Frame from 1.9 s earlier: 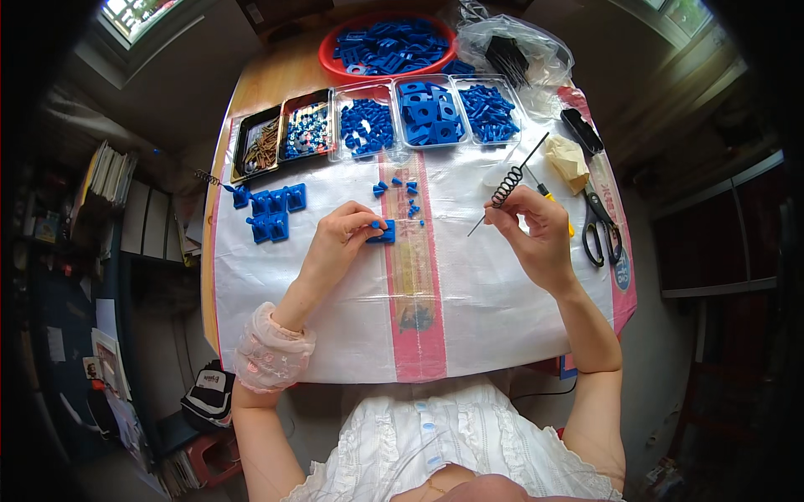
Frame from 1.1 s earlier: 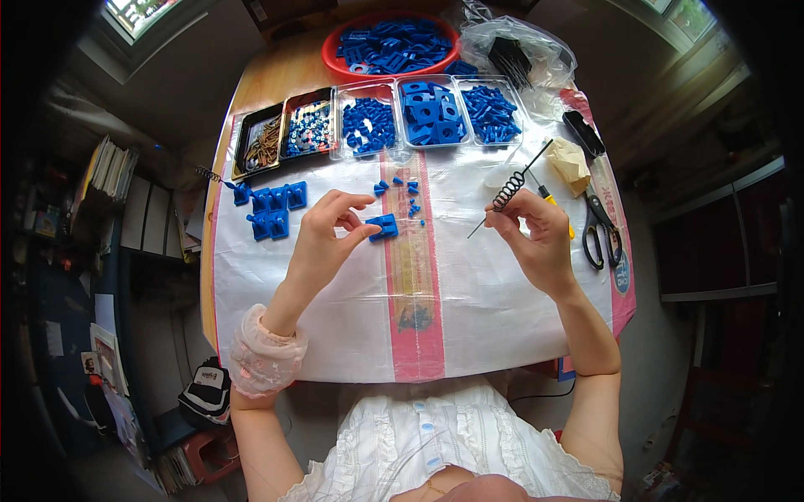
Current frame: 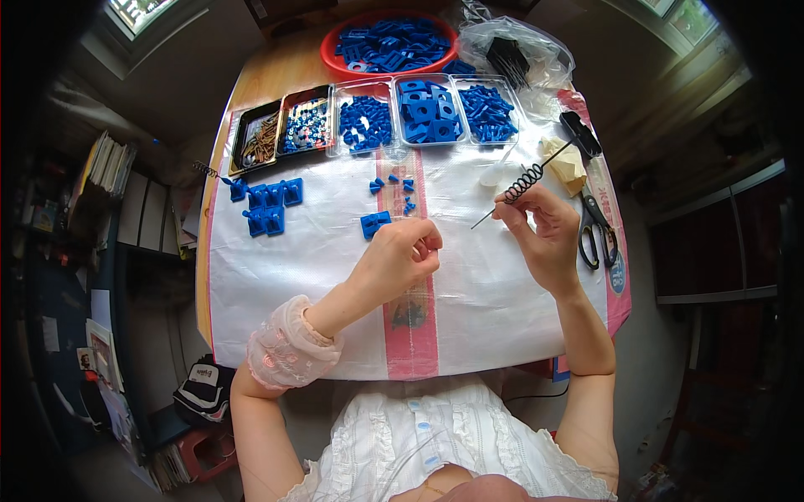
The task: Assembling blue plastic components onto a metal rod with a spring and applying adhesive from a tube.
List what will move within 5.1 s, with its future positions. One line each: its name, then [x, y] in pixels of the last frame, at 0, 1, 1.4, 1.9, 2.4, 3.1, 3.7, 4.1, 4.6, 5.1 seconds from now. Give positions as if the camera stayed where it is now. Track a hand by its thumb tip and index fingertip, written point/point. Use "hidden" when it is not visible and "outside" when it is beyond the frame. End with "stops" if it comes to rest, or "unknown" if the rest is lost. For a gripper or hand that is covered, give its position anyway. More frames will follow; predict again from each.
metal rod with black spring: [524, 183] [538, 181] [538, 183] [538, 184] [537, 187] [531, 189] [531, 190] [535, 194] [539, 203] [536, 202]
left hand: [434, 255]/[433, 247] [450, 263]/[448, 250] [449, 259]/[453, 252] [445, 248]/[449, 241] [445, 247]/[450, 243] [449, 250]/[451, 243] [448, 249]/[454, 247] [450, 256]/[455, 252] [448, 252]/[449, 246] [448, 254]/[445, 248]

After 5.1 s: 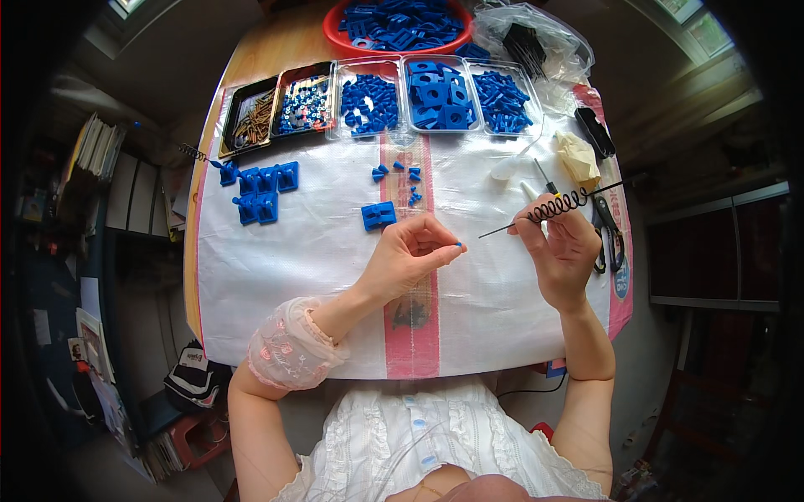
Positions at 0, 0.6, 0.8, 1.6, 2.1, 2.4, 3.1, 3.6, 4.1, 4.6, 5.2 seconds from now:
metal rod with black spring: [557, 206] [553, 205] [553, 205] [553, 204] [553, 205] [552, 206] [550, 207] [550, 206] [543, 221] [533, 223] [532, 224]
right hand: [517, 225]/[522, 220] [516, 224]/[520, 218] [516, 223]/[520, 217] [516, 223]/[520, 217] [514, 223]/[519, 218] [512, 224]/[517, 215] [512, 226]/[517, 220] [512, 225]/[517, 220] [499, 239]/[504, 231] [492, 240]/[495, 233] [492, 240]/[497, 234]

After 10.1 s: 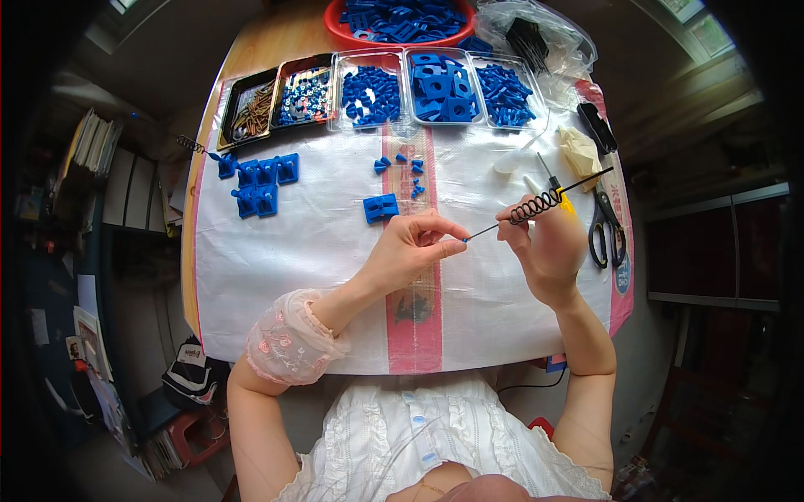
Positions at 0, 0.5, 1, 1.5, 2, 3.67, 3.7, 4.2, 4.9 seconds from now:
metal rod with black spring: [538, 205] [535, 207] [533, 208] [532, 208] [532, 201] [471, 205] [470, 203] [467, 195] [479, 199]
crumpled white tissue: hidden hidden hidden hidden hidden [560, 237] [560, 237] [560, 237] [487, 249]
left hand: [459, 250]/[464, 241] [460, 248]/[464, 240] [459, 248]/[463, 241] [458, 248]/[462, 241] [458, 251]/[463, 242] [467, 217]/[483, 197] [467, 217]/[482, 198] [464, 210]/[472, 193] [475, 214]/[480, 192]

